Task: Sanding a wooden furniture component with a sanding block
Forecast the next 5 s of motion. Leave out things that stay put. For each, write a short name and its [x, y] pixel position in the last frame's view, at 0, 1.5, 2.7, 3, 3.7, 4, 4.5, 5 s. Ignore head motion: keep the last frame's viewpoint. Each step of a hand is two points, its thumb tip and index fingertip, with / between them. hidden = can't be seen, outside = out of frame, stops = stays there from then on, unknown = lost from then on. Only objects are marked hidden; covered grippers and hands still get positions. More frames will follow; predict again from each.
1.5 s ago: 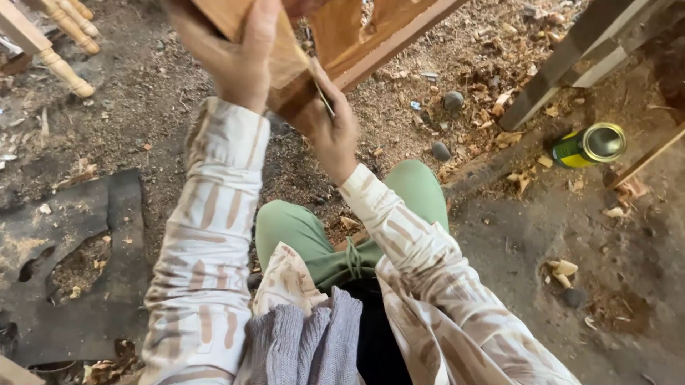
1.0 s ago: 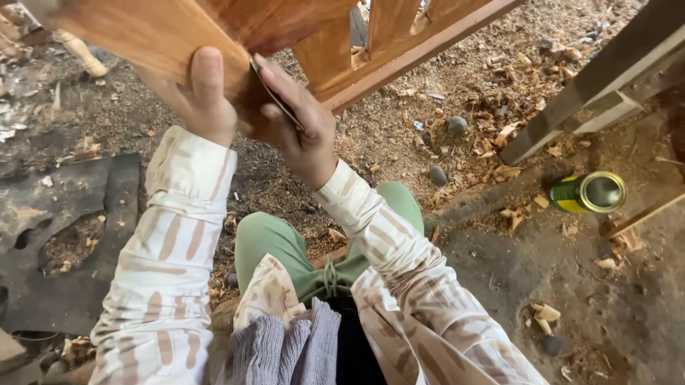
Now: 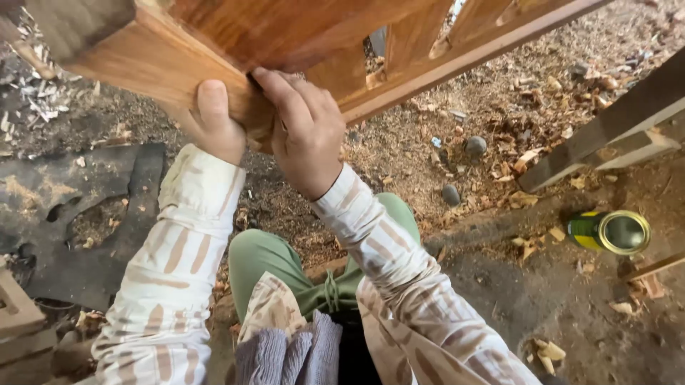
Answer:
wooden slatted furniture panel: [289, 48] [289, 45] [292, 47] [292, 47] [283, 58] [280, 54] [276, 59] [275, 65]
folded dark sandpaper: [257, 83] [296, 99] [292, 109] [285, 104] [291, 113] [293, 137] [270, 109] [311, 124]
left hand: [209, 82]/[144, 53] [181, 88]/[144, 60] [171, 89]/[132, 62] [173, 89]/[140, 62] [170, 86]/[140, 55] [178, 81]/[142, 55] [169, 79]/[128, 55] [169, 76]/[141, 44]
right hand: [274, 87]/[264, 68] [300, 105]/[287, 79] [273, 179]/[289, 86] [253, 178]/[285, 85] [298, 133]/[296, 130] [287, 144]/[291, 133] [263, 137]/[264, 123] [301, 138]/[301, 109]

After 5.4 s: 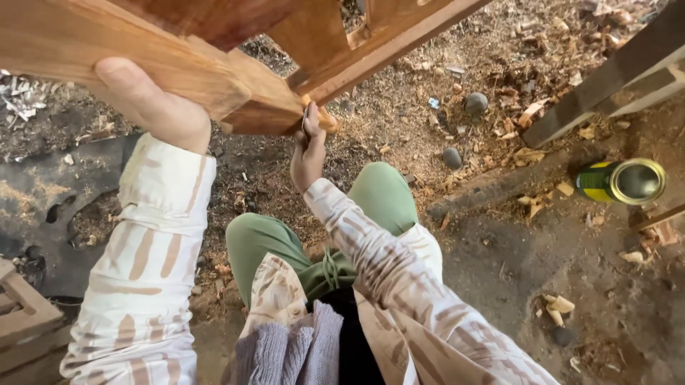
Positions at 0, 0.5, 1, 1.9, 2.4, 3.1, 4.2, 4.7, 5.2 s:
wooden slatted furniture panel: [236, 37] [235, 42] [228, 51] [237, 44] [239, 41] [238, 38] [247, 31] [247, 34] [244, 28]
folded dark sandpaper: [306, 122] [298, 121] [263, 106] [301, 109] [298, 104] [314, 116] [316, 111] [311, 110] [314, 117]
left hand: [104, 71]/[58, 35] [104, 69]/[55, 31] [117, 60]/[47, 24] [105, 72]/[71, 29] [97, 74]/[77, 21] [95, 76]/[59, 2] [81, 82]/[40, 2] [80, 81]/[24, 14] [77, 85]/[39, 3]
right hand: [300, 127]/[309, 103] [286, 127]/[295, 104] [238, 166]/[276, 92] [309, 110]/[301, 100] [305, 107]/[296, 99] [309, 108]/[305, 98] [311, 110]/[302, 95] [301, 124]/[295, 97] [313, 136]/[308, 96]

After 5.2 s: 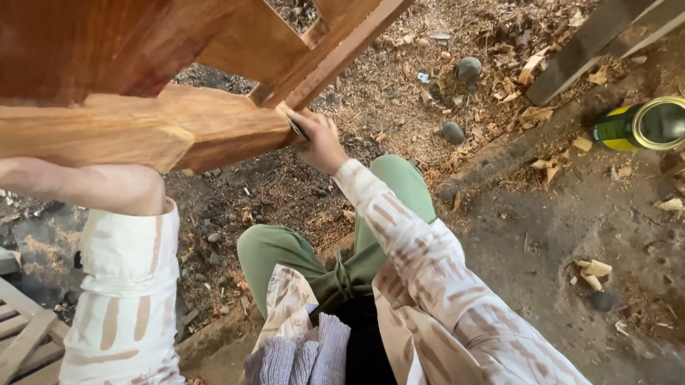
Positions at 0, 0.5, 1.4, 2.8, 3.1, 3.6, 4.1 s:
wooden slatted furniture panel: [182, 62] [180, 68] [181, 59] [194, 67] [177, 72] [181, 69] [181, 76]
folded dark sandpaper: [296, 126] [304, 117] [294, 114] [294, 132] [300, 128] [255, 153] [246, 150]
left hand: outside outside outside [0, 169]/[2, 95] outside outside [11, 153]/outside
right hand: [300, 146]/[284, 106] [312, 126]/[302, 110] [289, 113]/[283, 103] [292, 123]/[289, 110] [300, 131]/[291, 113] [268, 151]/[250, 121] [260, 148]/[251, 135]

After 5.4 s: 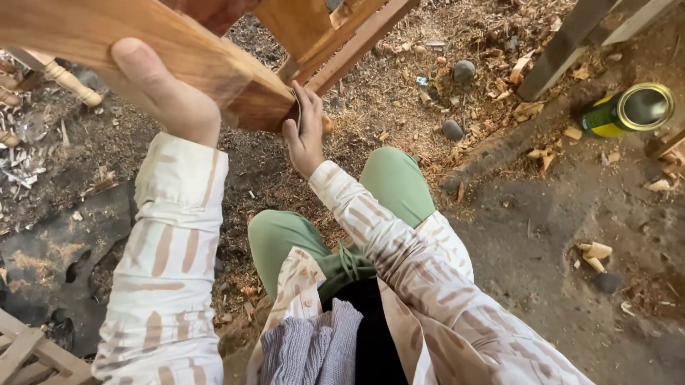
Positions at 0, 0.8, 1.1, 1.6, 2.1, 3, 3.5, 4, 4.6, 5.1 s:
wooden slatted furniture panel: [219, 34] [204, 51] [214, 63] [212, 51] [211, 59] [228, 56] [284, 49] [285, 40] [283, 26] [264, 39]
folded dark sandpaper: [299, 112] [292, 117] [279, 117] [278, 120] [259, 106] [240, 86] hidden hidden [303, 100] [294, 96]
left hand: [125, 50]/[72, 26] [144, 39]/[75, 16] [146, 33]/[71, 15] [139, 35]/[75, 11] [140, 36]/[76, 14] [117, 41]/[81, 19] [112, 75]/[122, 29] [118, 83]/[122, 43] [120, 77]/[121, 36] [117, 91]/[125, 71]
right hand: [286, 117]/[294, 84] [276, 124]/[298, 90] [270, 132]/[287, 81] [272, 134]/[290, 96] [260, 115]/[268, 76] [237, 124]/[247, 63] [288, 115]/[293, 89] [315, 111]/[313, 97] [304, 107]/[307, 87] [292, 113]/[287, 105]

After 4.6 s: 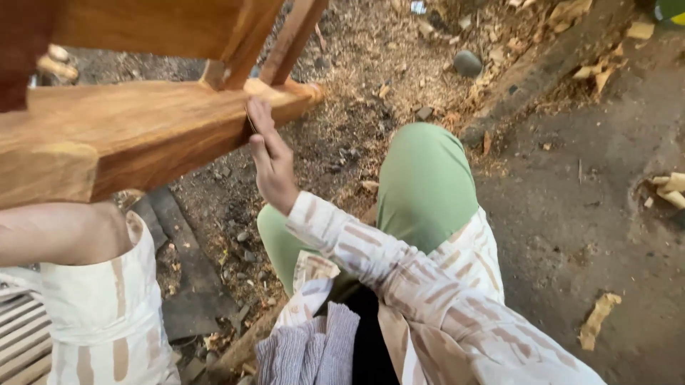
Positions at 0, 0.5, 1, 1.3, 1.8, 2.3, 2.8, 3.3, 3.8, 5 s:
wooden slatted furniture panel: [134, 86] [130, 101] [79, 118] [54, 139] outside hidden outside outside outside outside
folded dark sandpaper: [253, 121] [233, 129] [206, 139] [185, 148] [167, 139] hidden hidden hidden [162, 174] [163, 206]
left hand: outside outside/[13, 173] outside outside outside [21, 233]/[9, 166] outside/[55, 145] [107, 175]/[129, 163] [288, 254]/[280, 247] outside
right hand: [257, 130]/[253, 103] [233, 154]/[224, 147] [223, 199]/[234, 152] [183, 240]/[174, 176] [175, 228]/[169, 166] [184, 230]/[177, 187] [188, 244]/[180, 202] [161, 250]/[128, 202] [178, 219]/[164, 149] [171, 229]/[160, 178]

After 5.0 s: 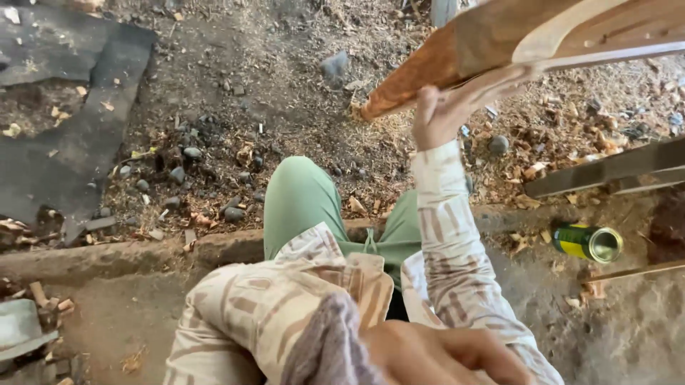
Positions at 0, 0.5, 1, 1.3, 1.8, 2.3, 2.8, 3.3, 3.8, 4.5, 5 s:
wooden slatted furniture panel: [530, 34] [530, 34] [530, 34] [530, 34] [586, 35] [585, 33] [582, 39] [576, 46] [576, 47] [577, 38] [582, 41]
folded dark sandpaper: [471, 81] [479, 78] [495, 75] [485, 76] [494, 89] [513, 80] [491, 91] [487, 108] [497, 111] [510, 91] [487, 102]
right hand: [431, 94]/[521, 72] [399, 99]/[471, 81] [418, 91]/[496, 54] [453, 78]/[471, 61] [464, 75]/[519, 75] [494, 64]/[552, 52] [468, 69]/[525, 66] [468, 93]/[505, 92] [469, 99]/[513, 107] [503, 65]/[552, 60] [479, 82]/[519, 77]

